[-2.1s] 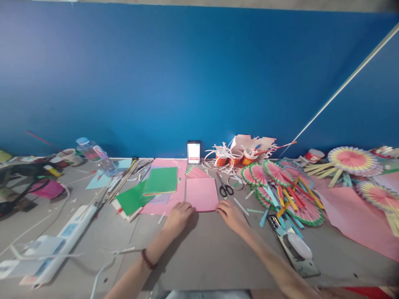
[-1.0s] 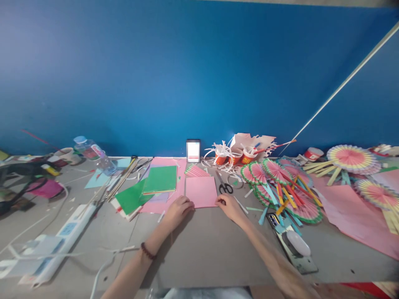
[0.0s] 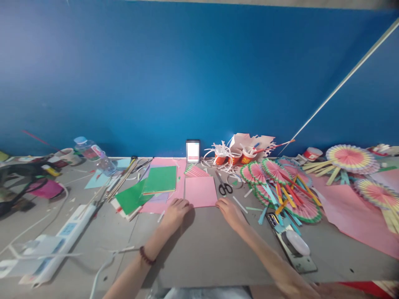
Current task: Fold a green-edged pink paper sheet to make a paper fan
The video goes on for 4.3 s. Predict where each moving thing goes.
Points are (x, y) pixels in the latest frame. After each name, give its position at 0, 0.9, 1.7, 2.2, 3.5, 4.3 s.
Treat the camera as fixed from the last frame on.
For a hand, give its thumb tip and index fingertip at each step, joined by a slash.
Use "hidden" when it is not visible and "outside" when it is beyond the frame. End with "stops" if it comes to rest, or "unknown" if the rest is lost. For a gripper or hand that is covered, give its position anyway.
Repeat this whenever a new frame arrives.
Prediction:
left hand: (185, 210)/(193, 209) (188, 204)/(191, 207) (185, 211)/(190, 210) (189, 218)/(195, 206) (194, 209)/(197, 207) (194, 214)/(198, 211)
right hand: (220, 206)/(215, 210) (217, 204)/(216, 204) (222, 214)/(213, 211) (218, 217)/(212, 207) (218, 205)/(214, 207) (219, 210)/(213, 206)

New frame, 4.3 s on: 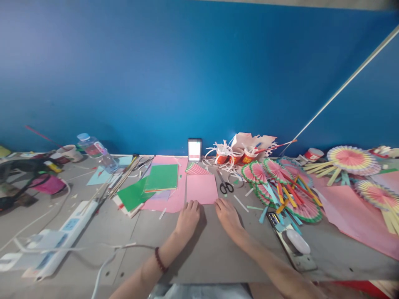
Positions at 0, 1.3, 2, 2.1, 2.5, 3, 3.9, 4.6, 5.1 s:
green-edged pink paper sheet: (202, 189) (202, 189) (202, 189) (201, 189) (202, 189) (202, 190) (201, 189) (201, 190) (210, 196)
left hand: (195, 212)/(199, 209) (201, 220)/(204, 203) (198, 220)/(199, 204) (197, 219)/(199, 204) (195, 217)/(199, 205) (191, 205)/(195, 204) (188, 201)/(194, 201) (206, 215)/(204, 204) (189, 209)/(197, 204)
right hand: (220, 208)/(213, 204) (209, 215)/(205, 203) (216, 213)/(209, 204) (217, 214)/(210, 204) (217, 210)/(211, 205) (215, 200)/(213, 203) (215, 200)/(212, 202) (204, 207)/(203, 207) (211, 205)/(208, 205)

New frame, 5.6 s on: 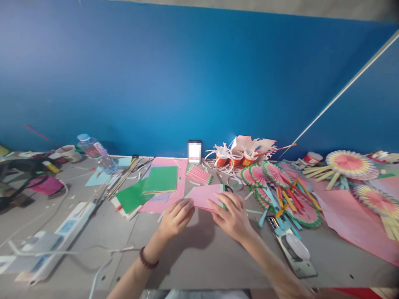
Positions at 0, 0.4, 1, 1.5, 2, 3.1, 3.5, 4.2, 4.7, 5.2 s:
green-edged pink paper sheet: (206, 197) (198, 192) (198, 190) (209, 192) (202, 195) (201, 193) stops
left hand: (190, 210)/(196, 211) (183, 204)/(188, 204) (182, 190)/(188, 190) (191, 195)/(199, 194) (190, 210)/(195, 210) (191, 206)/(193, 206) (191, 204)/(193, 205) (188, 203)/(193, 204) (184, 206)/(191, 205) (182, 206)/(188, 206)
right hand: (216, 208)/(209, 202) (222, 205)/(216, 204) (230, 196)/(231, 197) (223, 193)/(217, 192) (218, 207)/(212, 209) (217, 202)/(214, 205) (216, 204)/(213, 205) (218, 204)/(214, 206) (219, 206)/(214, 208) (221, 207)/(215, 210)

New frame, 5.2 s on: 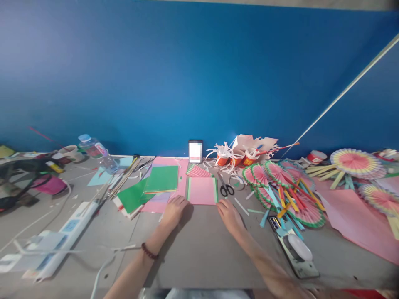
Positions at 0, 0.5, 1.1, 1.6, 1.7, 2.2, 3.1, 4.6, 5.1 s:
left hand: (182, 206)/(189, 206) (184, 214)/(190, 208) (192, 217)/(194, 205) (195, 218)/(196, 204) (196, 219)/(196, 203) (195, 218)/(197, 205) (197, 221)/(198, 205) (189, 206)/(196, 205) (190, 205)/(194, 202)
right hand: (222, 207)/(216, 209) (224, 213)/(216, 209) (218, 215)/(212, 205) (218, 215)/(210, 208) (218, 215)/(209, 208) (215, 217)/(208, 206) (211, 217)/(205, 205) (216, 212)/(211, 209) (214, 205)/(211, 207)

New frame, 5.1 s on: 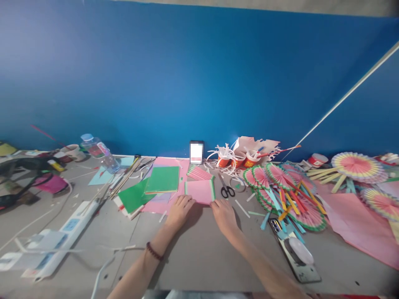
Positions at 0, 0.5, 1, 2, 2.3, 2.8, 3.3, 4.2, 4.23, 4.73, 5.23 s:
green-edged pink paper sheet: (199, 193) (196, 193) (211, 185) (206, 195) (204, 192) stops
left hand: (191, 205)/(195, 202) (186, 205)/(193, 199) (202, 219)/(209, 211) (195, 209)/(199, 208) (192, 207)/(195, 207) (189, 207)/(194, 208) (189, 206)/(195, 207) (191, 204)/(194, 204) (191, 204)/(194, 204) (187, 205)/(193, 204) (187, 208)/(192, 208)
right hand: (215, 207)/(212, 208) (215, 203)/(211, 205) (208, 204)/(209, 204) (224, 203)/(220, 204) (222, 205)/(218, 205) (220, 206)/(216, 209) (220, 205)/(216, 208) (220, 201)/(216, 203) (220, 201)/(216, 203) (220, 202)/(215, 205) (220, 204)/(215, 207)

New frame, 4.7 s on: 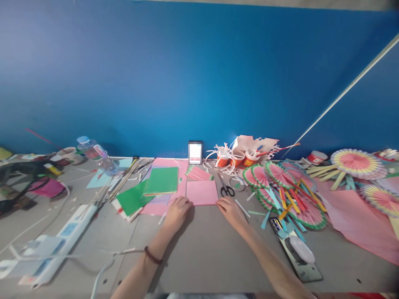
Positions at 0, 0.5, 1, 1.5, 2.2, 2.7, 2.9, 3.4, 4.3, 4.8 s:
left hand: (187, 206)/(193, 205) (187, 210)/(192, 209) (188, 210)/(192, 209) (196, 222)/(195, 208) (189, 212)/(195, 205) (190, 209)/(194, 207) (190, 209)/(194, 208) (191, 211)/(195, 208) (198, 224)/(200, 208) (196, 213)/(200, 209)
right hand: (220, 202)/(215, 206) (220, 205)/(215, 208) (222, 207)/(214, 207) (223, 214)/(215, 209) (220, 213)/(212, 206) (218, 206)/(214, 209) (218, 207)/(214, 209) (217, 208)/(214, 209) (214, 217)/(210, 207) (212, 218)/(208, 206)

